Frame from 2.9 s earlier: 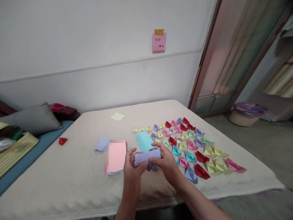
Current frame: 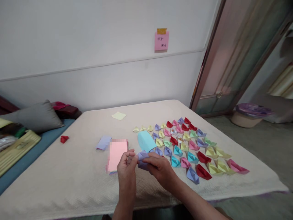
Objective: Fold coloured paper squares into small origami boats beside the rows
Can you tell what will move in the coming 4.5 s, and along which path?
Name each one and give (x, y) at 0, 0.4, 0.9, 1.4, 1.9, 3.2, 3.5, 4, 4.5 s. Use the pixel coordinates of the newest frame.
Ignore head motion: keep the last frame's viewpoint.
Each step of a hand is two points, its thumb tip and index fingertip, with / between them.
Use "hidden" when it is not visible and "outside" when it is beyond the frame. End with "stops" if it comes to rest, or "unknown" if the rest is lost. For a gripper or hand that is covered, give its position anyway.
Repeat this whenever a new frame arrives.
lavender origami paper: (143, 160) (143, 161) (143, 165) (145, 168) (146, 161) (141, 158) stops
left hand: (137, 154)/(135, 155) (139, 155)/(141, 157) (139, 155)/(137, 155) (138, 154)/(135, 149) (144, 157)/(143, 163) (143, 157)/(143, 156) (143, 157)/(143, 155) (143, 156)/(143, 154) (146, 157)/(146, 155)
right hand: (146, 164)/(139, 163) (145, 164)/(138, 164) (148, 167)/(140, 167) (151, 172)/(142, 168) (152, 163)/(152, 156) (152, 160)/(151, 151) (152, 161)/(151, 148) (153, 158)/(154, 148) (152, 160)/(152, 151)

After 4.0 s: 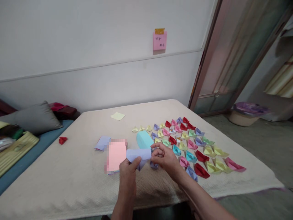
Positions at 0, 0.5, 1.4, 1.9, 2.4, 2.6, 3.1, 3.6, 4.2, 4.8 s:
lavender origami paper: (140, 156) (141, 157) (142, 156) (146, 151) (142, 154) (140, 153) (144, 154) (141, 160) (141, 162) (142, 159)
left hand: (141, 156)/(141, 154) (144, 157)/(145, 154) (143, 156)/(144, 158) (146, 158)/(135, 147) (142, 157)/(143, 159) (138, 155)/(138, 155) (144, 158)/(144, 155) (142, 156)/(142, 159) (135, 154)/(136, 158) (139, 154)/(142, 158)
right hand: (152, 158)/(152, 148) (150, 159)/(151, 150) (149, 153)/(152, 161) (155, 149)/(156, 158) (154, 150)/(152, 157) (151, 159)/(151, 150) (149, 159)/(149, 157) (150, 161)/(144, 159) (151, 159)/(146, 159) (152, 159)/(147, 161)

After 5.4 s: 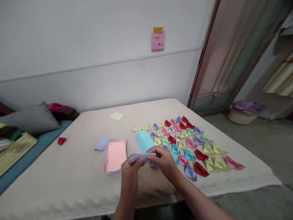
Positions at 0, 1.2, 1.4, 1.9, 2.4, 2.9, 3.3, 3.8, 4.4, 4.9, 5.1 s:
lavender origami paper: (143, 158) (144, 165) (143, 164) (143, 164) (142, 166) (141, 165) (143, 166) (144, 167) (146, 168) stops
left hand: (143, 156)/(143, 156) (139, 156)/(135, 152) (138, 156)/(136, 154) (137, 156)/(138, 155) (135, 158)/(138, 155) (137, 158)/(139, 154) (139, 155)/(139, 156) (141, 157)/(137, 154) (140, 154)/(138, 165) (147, 161)/(147, 166) (149, 165)/(150, 165)
right hand: (148, 156)/(150, 155) (148, 161)/(150, 165) (147, 160)/(149, 166) (145, 162)/(148, 169) (144, 164)/(145, 170) (142, 164)/(144, 171) (145, 162)/(148, 170) (147, 162)/(149, 166) (149, 163)/(149, 165) (149, 162)/(150, 165) (148, 160)/(149, 162)

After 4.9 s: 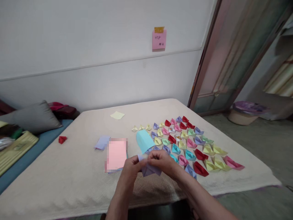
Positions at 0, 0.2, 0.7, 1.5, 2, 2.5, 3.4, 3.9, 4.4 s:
lavender origami paper: (148, 166) (147, 165) (139, 158) (142, 158) (140, 157) (144, 158) (147, 159) (149, 165) (148, 163)
left hand: (147, 160)/(147, 165) (149, 164)/(150, 164) (139, 156)/(140, 156) (144, 157)/(144, 157) (142, 156)/(143, 157) (143, 157)/(140, 153) (141, 161)/(145, 158) (140, 161)/(141, 161) (141, 160)/(143, 161)
right hand: (149, 161)/(150, 164) (148, 159)/(149, 161) (150, 158)/(149, 150) (149, 159)/(147, 155) (151, 147)/(150, 151) (151, 155)/(149, 152) (156, 156)/(153, 157) (158, 160)/(158, 159) (155, 156)/(154, 158)

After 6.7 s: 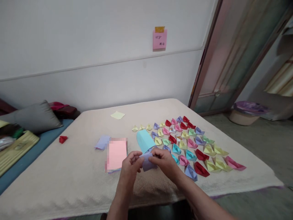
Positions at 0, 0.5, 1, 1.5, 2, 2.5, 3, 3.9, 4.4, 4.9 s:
lavender origami paper: (147, 161) (150, 161) (147, 158) (146, 154) (147, 156) (145, 157) (143, 156) (141, 153) (144, 159) (143, 160)
left hand: (143, 157)/(141, 152) (147, 161)/(146, 160) (143, 159)/(142, 154) (144, 161)/(142, 161) (146, 160)/(140, 154) (144, 158)/(144, 162) (139, 153)/(140, 157) (141, 156)/(138, 159) (141, 156)/(142, 157) (139, 160)/(140, 158)
right hand: (150, 157)/(152, 162) (149, 156)/(150, 159) (151, 155)/(149, 154) (153, 158)/(152, 160) (148, 156)/(151, 160) (147, 157)/(151, 161) (149, 157)/(152, 162) (148, 152)/(147, 152) (147, 157)/(147, 161) (152, 162)/(146, 163)

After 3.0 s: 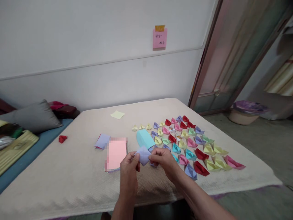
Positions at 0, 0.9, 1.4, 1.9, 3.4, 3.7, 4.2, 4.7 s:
left hand: (139, 152)/(140, 156) (142, 155)/(138, 158) (141, 155)/(142, 156) (139, 159)/(140, 157) (146, 158)/(147, 159) (147, 158)/(145, 159) (139, 155)/(143, 160) (145, 159)/(144, 165)
right hand: (149, 156)/(152, 161) (148, 151)/(147, 152) (148, 156)/(147, 160) (152, 161)/(146, 162) (147, 157)/(145, 157) (148, 156)/(147, 161) (147, 157)/(148, 162) (151, 154)/(150, 152)

